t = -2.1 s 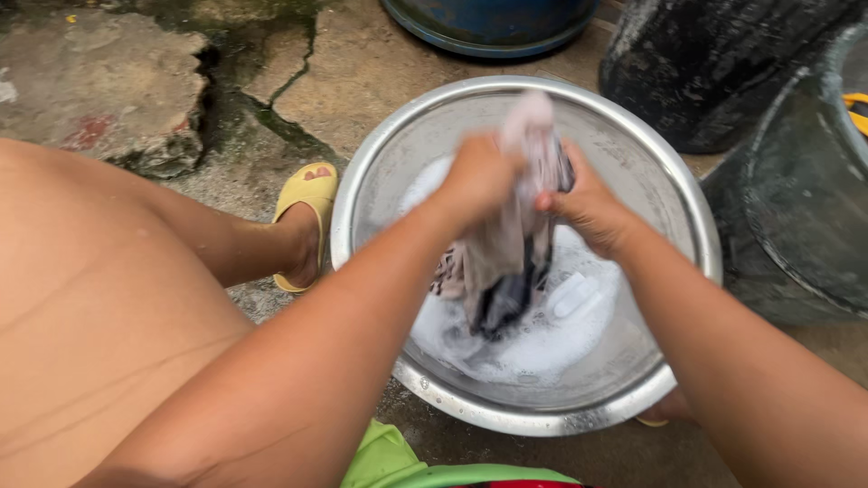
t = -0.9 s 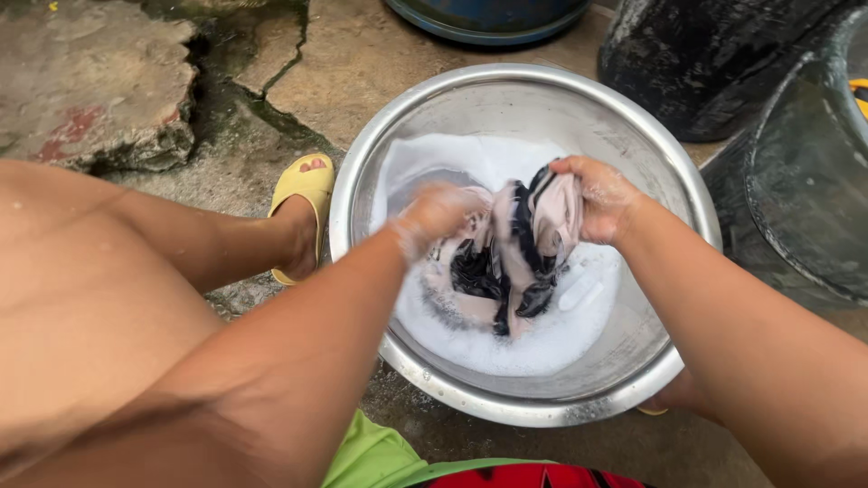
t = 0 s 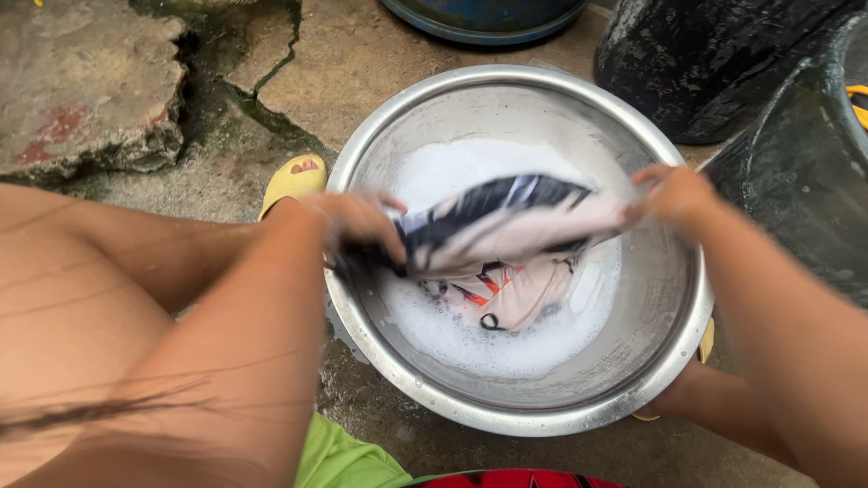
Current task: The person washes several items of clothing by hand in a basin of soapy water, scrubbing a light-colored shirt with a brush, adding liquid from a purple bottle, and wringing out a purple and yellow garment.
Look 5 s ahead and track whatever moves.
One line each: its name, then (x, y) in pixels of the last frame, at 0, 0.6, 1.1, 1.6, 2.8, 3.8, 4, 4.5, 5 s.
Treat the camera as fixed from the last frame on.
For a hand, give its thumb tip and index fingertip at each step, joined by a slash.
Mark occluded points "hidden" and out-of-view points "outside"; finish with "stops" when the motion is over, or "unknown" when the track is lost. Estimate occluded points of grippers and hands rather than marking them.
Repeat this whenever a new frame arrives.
pale pink jersey with black trim: (499, 241) (498, 268) (491, 230) (518, 235) (504, 183) (521, 202) (512, 203) (529, 182) (495, 216)
left hand: (396, 254)/(399, 210) (430, 303)/(414, 299) (463, 114)/(467, 118) (529, 103)/(555, 132) (351, 80)/(448, 137) (525, 139)/(549, 146) (528, 128)/(558, 136) (305, 36)/(454, 86) (383, 146)/(376, 150)
right hand: (620, 204)/(623, 175) (519, 373)/(507, 329) (492, 271)/(507, 231) (523, 104)/(535, 108) (653, 65)/(642, 55) (526, 125)/(545, 112) (517, 145)/(539, 149) (693, 107)/(654, 130) (626, 175)/(627, 151)

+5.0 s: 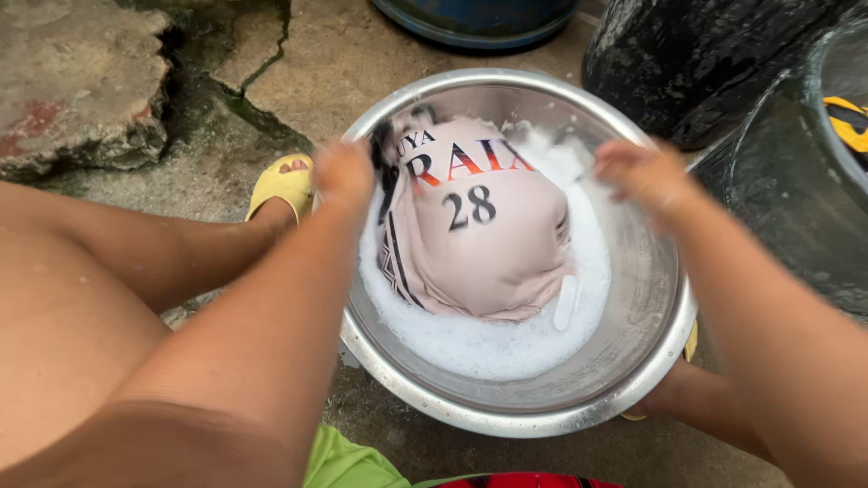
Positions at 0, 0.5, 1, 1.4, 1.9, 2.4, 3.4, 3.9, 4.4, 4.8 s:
pale pink jersey with black trim: (475, 217) (478, 237) (484, 163) (480, 197) (449, 209) (462, 223) (409, 164) (429, 182) (407, 219) (395, 222)
white scrub brush: (566, 302) (566, 302) (566, 302) (566, 302) hidden hidden (548, 297) (554, 277) (529, 283) (477, 216)
left hand: (360, 145)/(353, 149) (434, 267)/(420, 277) (491, 106)/(510, 115) (510, 118)/(527, 134) (447, 274)/(448, 276) (458, 309)/(454, 320) (388, 108)/(431, 124) (457, 148)/(442, 138) (465, 198)/(457, 193) (347, 134)/(451, 156)
right hand: (602, 178)/(604, 154) (527, 355)/(527, 273) (504, 72)/(506, 69) (520, 130)/(517, 133) (499, 252)/(497, 229) (483, 271)/(475, 250) (539, 303)/(553, 303) (571, 281)/(558, 266) (546, 293)/(538, 270) (446, 203)/(464, 191)

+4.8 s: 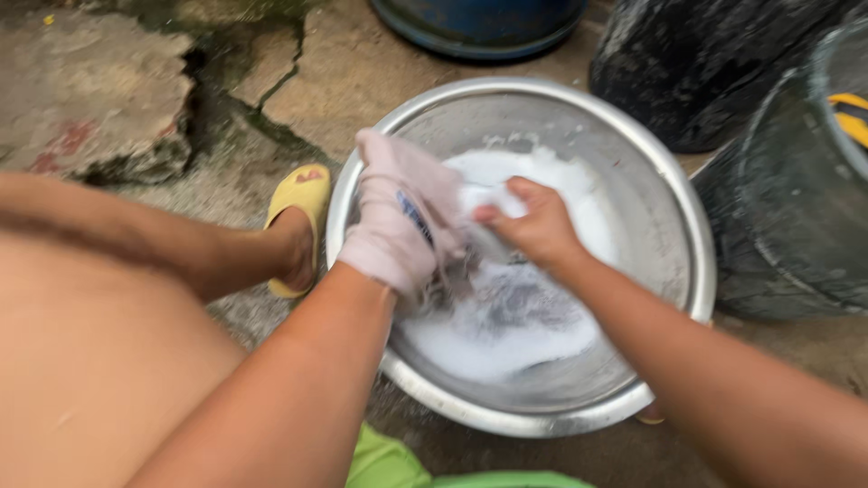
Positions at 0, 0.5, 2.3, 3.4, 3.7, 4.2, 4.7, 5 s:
pale pink jersey with black trim: (411, 224) (432, 225) (446, 214) (450, 234) (450, 236) (453, 217) (448, 213) (449, 223)
white scrub brush: (491, 217) (484, 179) (535, 192) (517, 203) (502, 193) (557, 211) (601, 225) (586, 247)
left hand: (365, 139)/(466, 160) (492, 239)/(457, 204) (448, 214)/(450, 185) (427, 125)/(478, 138) (423, 133)/(472, 144) (430, 110)/(486, 128) (481, 224)/(475, 239) (485, 206)/(471, 208)
right hand: (460, 205)/(478, 194) (474, 184)/(493, 190) (511, 174)/(523, 178) (497, 195)/(513, 196) (498, 179)/(523, 182) (520, 175)/(534, 177) (589, 169)/(570, 180) (573, 199)/(554, 215)

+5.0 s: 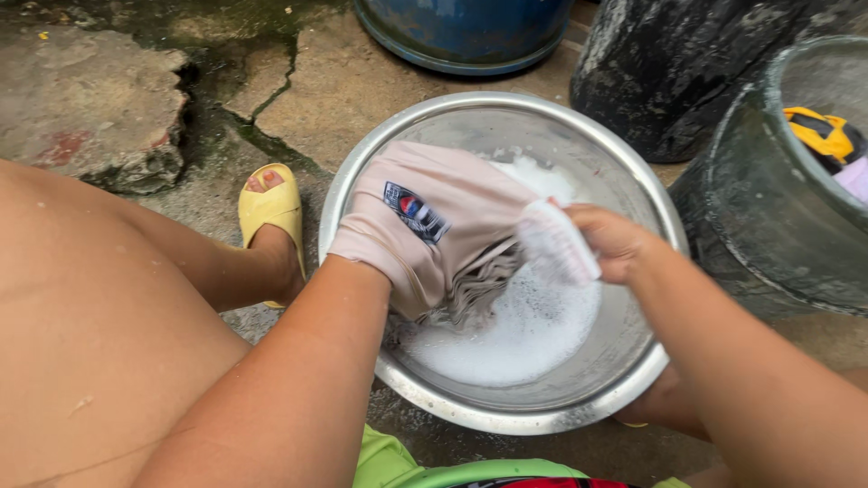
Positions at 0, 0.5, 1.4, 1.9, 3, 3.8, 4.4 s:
pale pink jersey with black trim: (431, 228) (409, 236) (394, 228) (402, 215) (388, 226) (402, 231) (417, 238)
white scrub brush: (557, 244) (601, 216) (415, 220) (489, 233) hidden (459, 237) (455, 210)
left hand: (464, 210)/(451, 213) (448, 221)/(445, 216) (374, 136)/(437, 179) (359, 132)/(448, 160) (418, 210)/(397, 212) (410, 205)/(398, 196) (419, 143)/(459, 171)
right hand: (547, 206)/(531, 221) (589, 228)/(609, 216) (414, 210)/(422, 210) (468, 228)/(488, 219) (566, 299)/(574, 281) (429, 223)/(449, 219) (435, 204)/(457, 211)

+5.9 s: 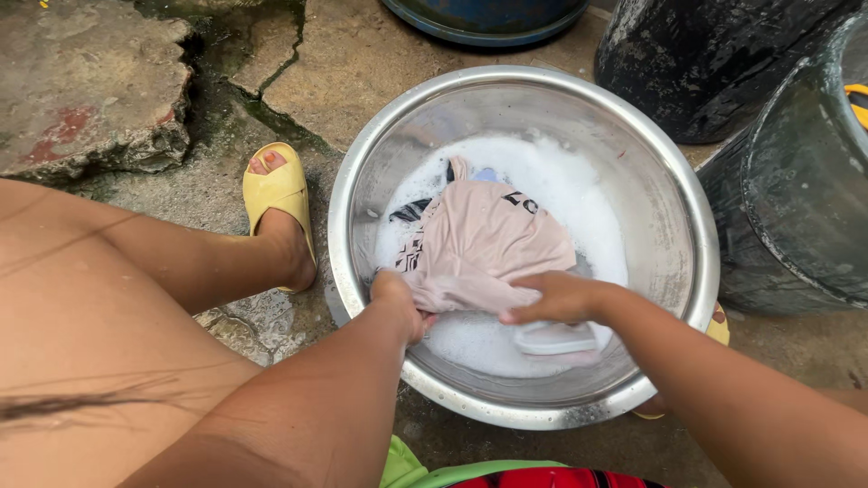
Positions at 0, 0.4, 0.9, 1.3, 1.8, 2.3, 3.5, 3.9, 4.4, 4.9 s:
pale pink jersey with black trim: (481, 241) (485, 237) (411, 244) (429, 223) (431, 252) (443, 260) (447, 226) (477, 187) (502, 240) (487, 235)
white scrub brush: (556, 339) (480, 317) (475, 396) (622, 278) (519, 212) (489, 196) (604, 269) (682, 146) (583, 323) (471, 350)
left hand: (396, 276)/(423, 283) (435, 264)/(447, 257) (414, 180)/(434, 174) (463, 150)/(484, 150) (482, 167)/(500, 182) (438, 157)/(500, 166) (432, 93)/(519, 109) (385, 179)/(438, 174) (408, 269)/(436, 282) (428, 287)/(438, 290)
right hand: (507, 320)/(514, 280) (458, 284)/(472, 289) (418, 367)/(429, 374) (570, 279)/(592, 264) (485, 191)/(497, 189) (491, 198)/(515, 204) (566, 224)/(559, 202) (705, 118)/(664, 122) (551, 300)/(561, 296) (450, 315)/(452, 317)

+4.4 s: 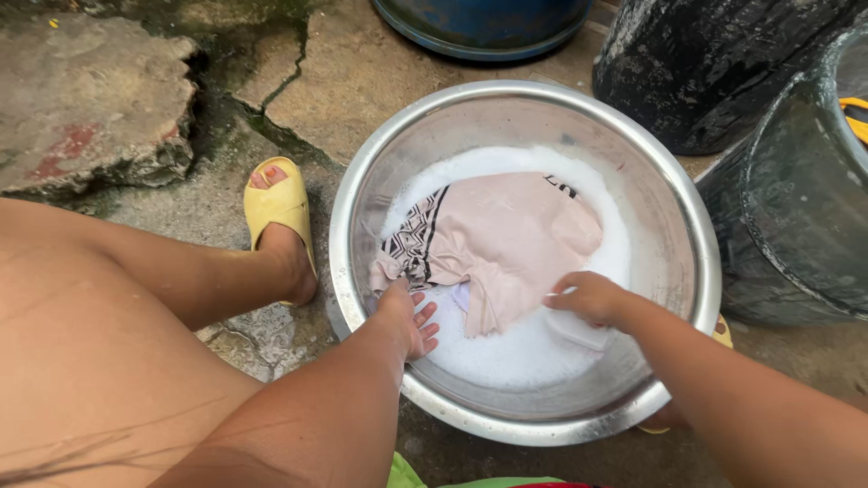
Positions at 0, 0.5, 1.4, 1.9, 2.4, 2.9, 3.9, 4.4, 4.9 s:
pale pink jersey with black trim: (495, 247) (480, 242) (442, 249) (454, 251) (463, 253) (435, 249) (457, 249) (459, 248) (491, 215)
white scrub brush: (578, 327) (468, 357) (573, 298) (501, 214) (502, 222) (486, 313) (536, 229) (553, 314) (653, 185)
left hand: (401, 278)/(431, 290) (422, 296)/(432, 298) (486, 223)/(483, 221) (515, 273)/(499, 242) (520, 242)/(519, 218) (473, 235)/(492, 232) (511, 230)/(535, 216) (488, 182)/(527, 184) (343, 188)/(383, 177)
right hand: (545, 305)/(555, 300) (445, 323)/(447, 325) (543, 319)/(558, 292) (478, 212)/(500, 221) (481, 223)/(512, 220) (457, 249)/(466, 273) (490, 211)/(522, 218) (531, 291)/(522, 259) (653, 172)/(656, 149)

